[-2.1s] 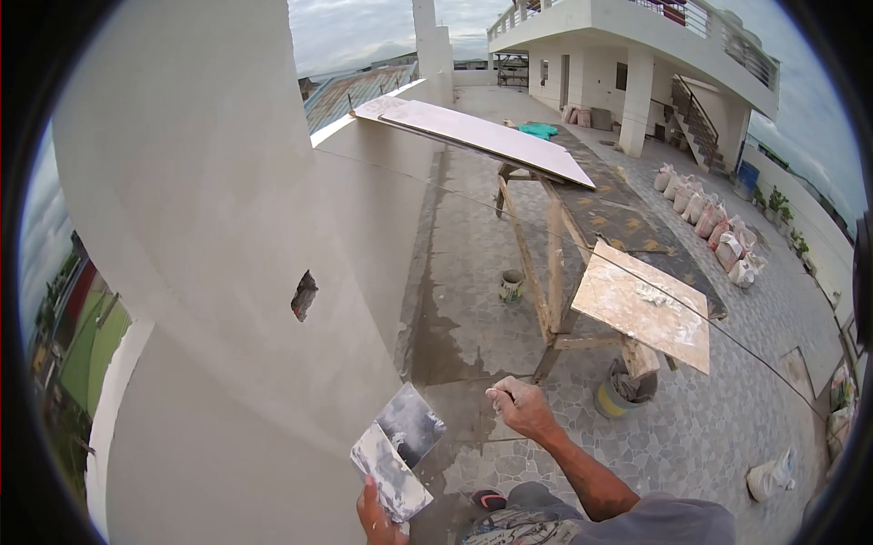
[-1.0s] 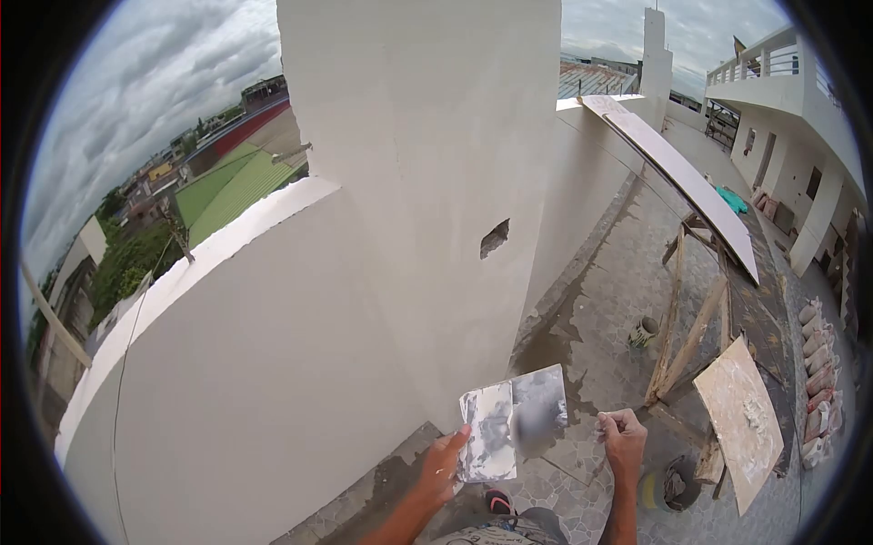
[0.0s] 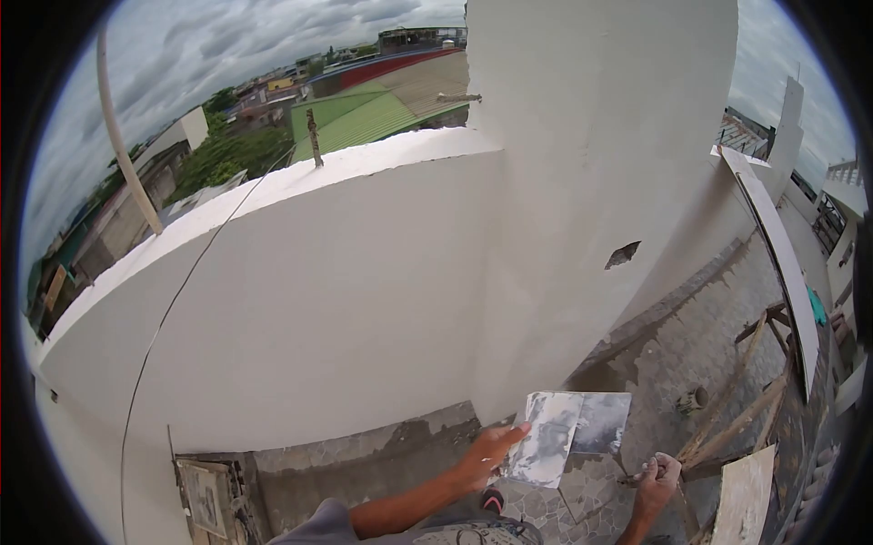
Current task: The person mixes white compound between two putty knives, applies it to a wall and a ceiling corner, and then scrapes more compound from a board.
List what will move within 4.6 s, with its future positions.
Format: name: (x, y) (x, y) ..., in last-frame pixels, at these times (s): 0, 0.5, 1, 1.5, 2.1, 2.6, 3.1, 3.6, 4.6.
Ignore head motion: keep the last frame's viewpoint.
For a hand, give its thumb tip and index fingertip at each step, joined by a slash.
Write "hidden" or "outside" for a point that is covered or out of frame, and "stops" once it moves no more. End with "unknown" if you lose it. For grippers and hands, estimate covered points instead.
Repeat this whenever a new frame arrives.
stack of white-smeared metal putty blades: (544, 439) (546, 440) (547, 442) (546, 446) (546, 458) (540, 461) (532, 456) (524, 426) (489, 340)
dark metal putty blade: (602, 422) (603, 425) (604, 426) (603, 431) (604, 444) (598, 443) (587, 417) (608, 378) (539, 385)
left hand: (524, 423)/(537, 438) (526, 424)/(537, 441) (525, 430)/(537, 443) (523, 433)/(536, 448) (530, 442)/(539, 459) (523, 444)/(533, 458) (512, 442)/(525, 451) (495, 414)/(511, 422) (473, 321)/(483, 339)
right hand: (655, 460)/(656, 461) (648, 453)/(645, 459) (630, 459)/(633, 462) (589, 460)/(582, 452) (572, 462)/(570, 447) (571, 478)/(567, 446) (575, 447)/(573, 425) (614, 391)/(600, 386) (570, 398)/(546, 372)

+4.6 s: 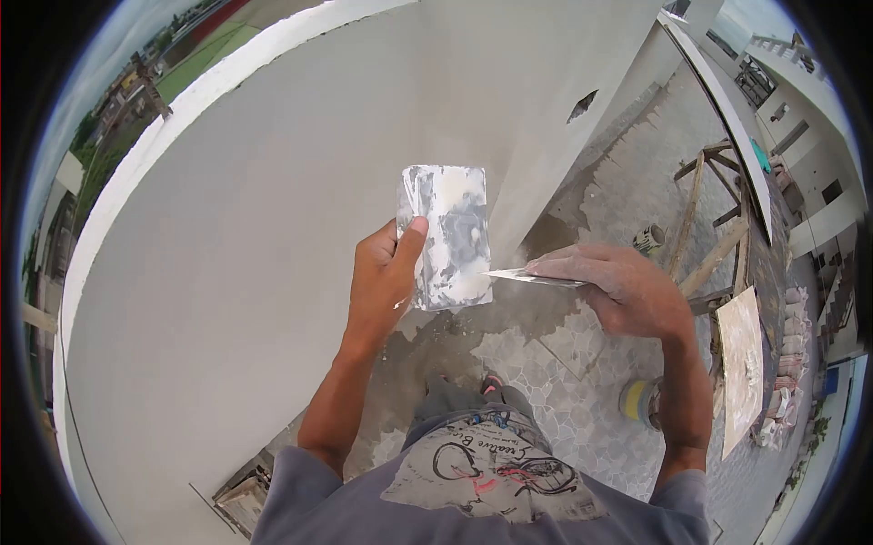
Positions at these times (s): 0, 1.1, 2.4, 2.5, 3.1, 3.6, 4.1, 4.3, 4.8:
stack of white-smeared metal putty blades: (447, 236) (323, 198) (321, 205) (320, 207) stops
dark metal putty blade: (536, 278) outside (533, 23) (539, 67) outside outside (499, 59) (471, 55) (458, 1)
left hand: (418, 218)/(438, 236) (295, 219)/(295, 214) (289, 227)/(291, 216) (288, 228)/(291, 218) (287, 225)/(289, 218) (288, 219)/(290, 214) (286, 219)/(286, 216) (285, 220)/(287, 216) (286, 219)/(292, 212)
right hand: (579, 284)/(543, 259) (556, 4)/outside (526, 57)/(494, 22) (532, 103)/(506, 69) (520, 26)/outside outside (494, 98)/(474, 69) (469, 95)/(447, 75) (465, 33)/(443, 26)

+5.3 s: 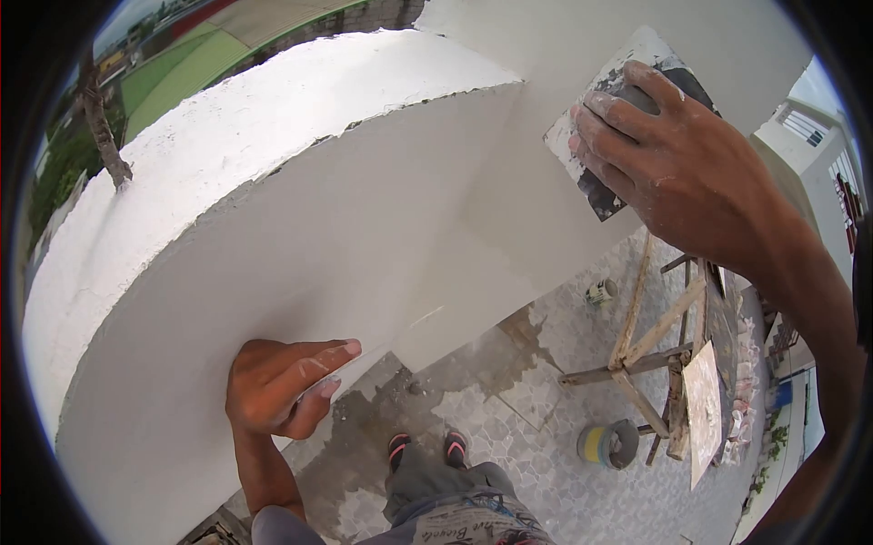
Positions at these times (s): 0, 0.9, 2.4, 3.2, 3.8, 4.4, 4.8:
dark metal putty blade: (632, 123) (605, 81) (741, 113) (732, 121) (659, 280) (708, 228) (652, 277)
left hand: (323, 373)/(340, 355) (321, 374)/(342, 354) (328, 373)/(328, 360) (320, 378)/(322, 354) (318, 371)/(323, 360) (316, 374)/(320, 356) (315, 378)/(321, 351)
right hand: (627, 166)/(595, 146) (606, 117)/(575, 104) (745, 158)/(728, 88) (743, 178)/(750, 150) (636, 307)/(641, 253) (674, 264)/(691, 205) (634, 305)/(640, 249)

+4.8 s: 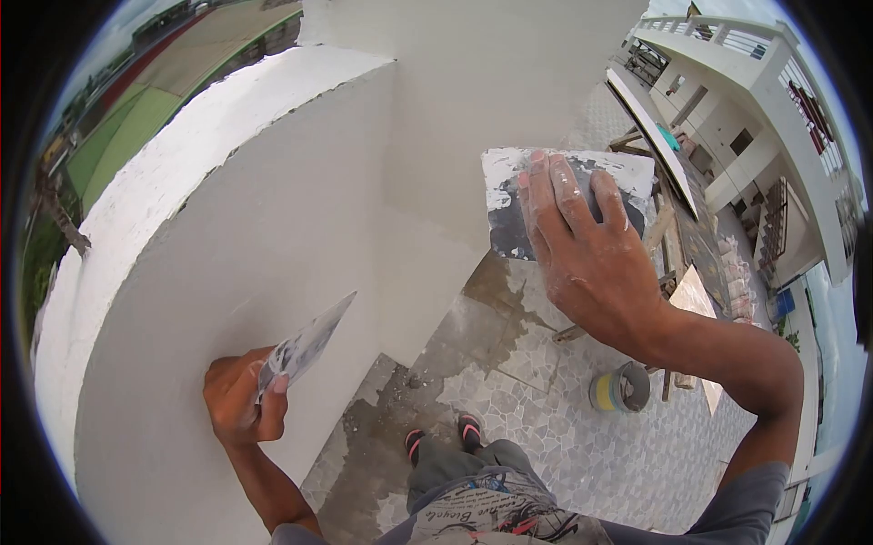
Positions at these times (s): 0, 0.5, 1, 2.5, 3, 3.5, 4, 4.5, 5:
stack of white-smeared metal putty blades: (306, 343) (307, 344) (306, 344) (306, 336) (397, 379) (564, 424) (629, 436) (645, 428) (648, 416)
dark metal putty blade: (567, 203) (581, 212) (583, 59) (554, 318) (591, 401) (639, 414) (671, 426) stops
left hand: (273, 378)/(272, 352) (273, 371)/(273, 362) (274, 376)/(274, 361) (274, 367)/(275, 363) (372, 385)/(377, 403) (551, 427)/(551, 426) (627, 438)/(619, 431) (646, 429)/(635, 423) (647, 415)/(640, 412)
right hand: (558, 236)/(544, 179) (581, 239)/(563, 198) (583, 107)/(571, 77) (582, 350)/(565, 313) (603, 407)/(595, 401) (652, 416)/(645, 413) (682, 424)/(673, 419) (687, 416)/(676, 409) (688, 421)/(678, 412)

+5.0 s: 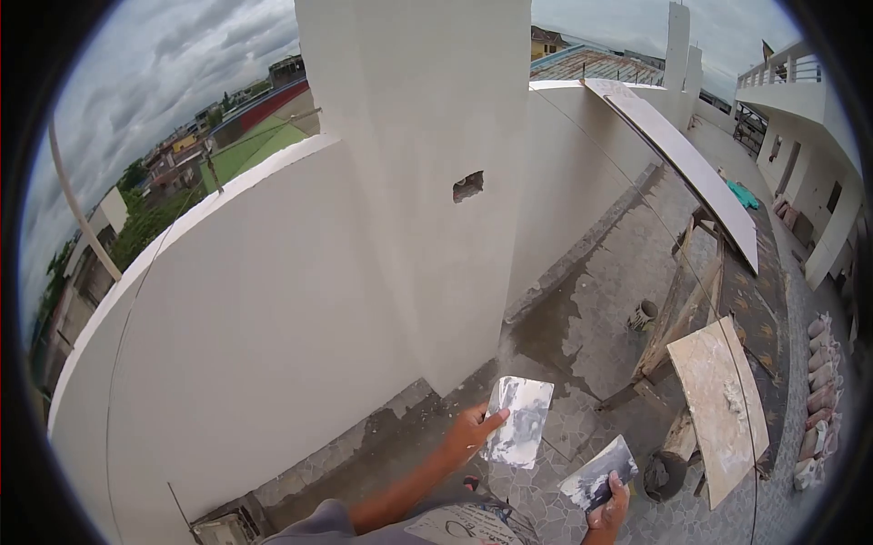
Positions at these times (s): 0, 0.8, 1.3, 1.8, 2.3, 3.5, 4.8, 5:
stack of white-smeared metal putty blades: (517, 421) (531, 409) (531, 401) (578, 428) (617, 435) (603, 433) stops
dark metal putty blade: (599, 473) (618, 493) (733, 443) (730, 417) (732, 407) (723, 402) (723, 397) (733, 389)
left hand: (505, 412)/(513, 415) (521, 398)/(527, 398) (521, 390)/(527, 389) (566, 416)/(570, 409) (607, 425)/(610, 419) (593, 422)/(596, 416) stops
right hand: (614, 476)/(610, 463) (628, 490)/(621, 494) (727, 446)/(732, 431) (728, 428)/(728, 423) (728, 418)/(727, 414) (727, 410)/(727, 411) (728, 407)/(726, 404) (730, 406)/(728, 401)

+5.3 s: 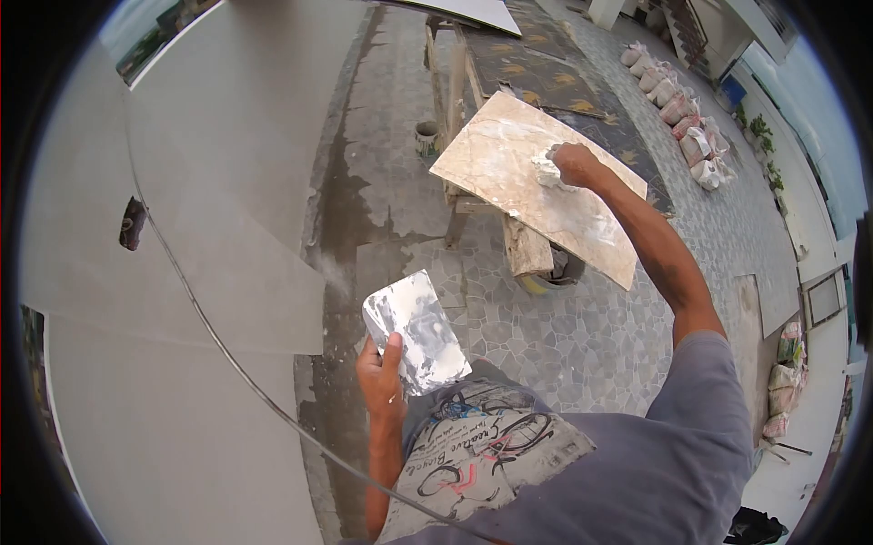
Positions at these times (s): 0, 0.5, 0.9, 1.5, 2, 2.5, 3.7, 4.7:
dark metal putty blade: (554, 157) (563, 171) (567, 146) (580, 144) (583, 165) (591, 172) (581, 164) (585, 166)
right hand: (563, 172)/(559, 168) (579, 174)/(575, 171) (577, 157)/(576, 153) (588, 158)/(587, 154) (597, 171)/(596, 166) (601, 177)/(602, 173) (593, 167)/(591, 163) (599, 168)/(599, 164)

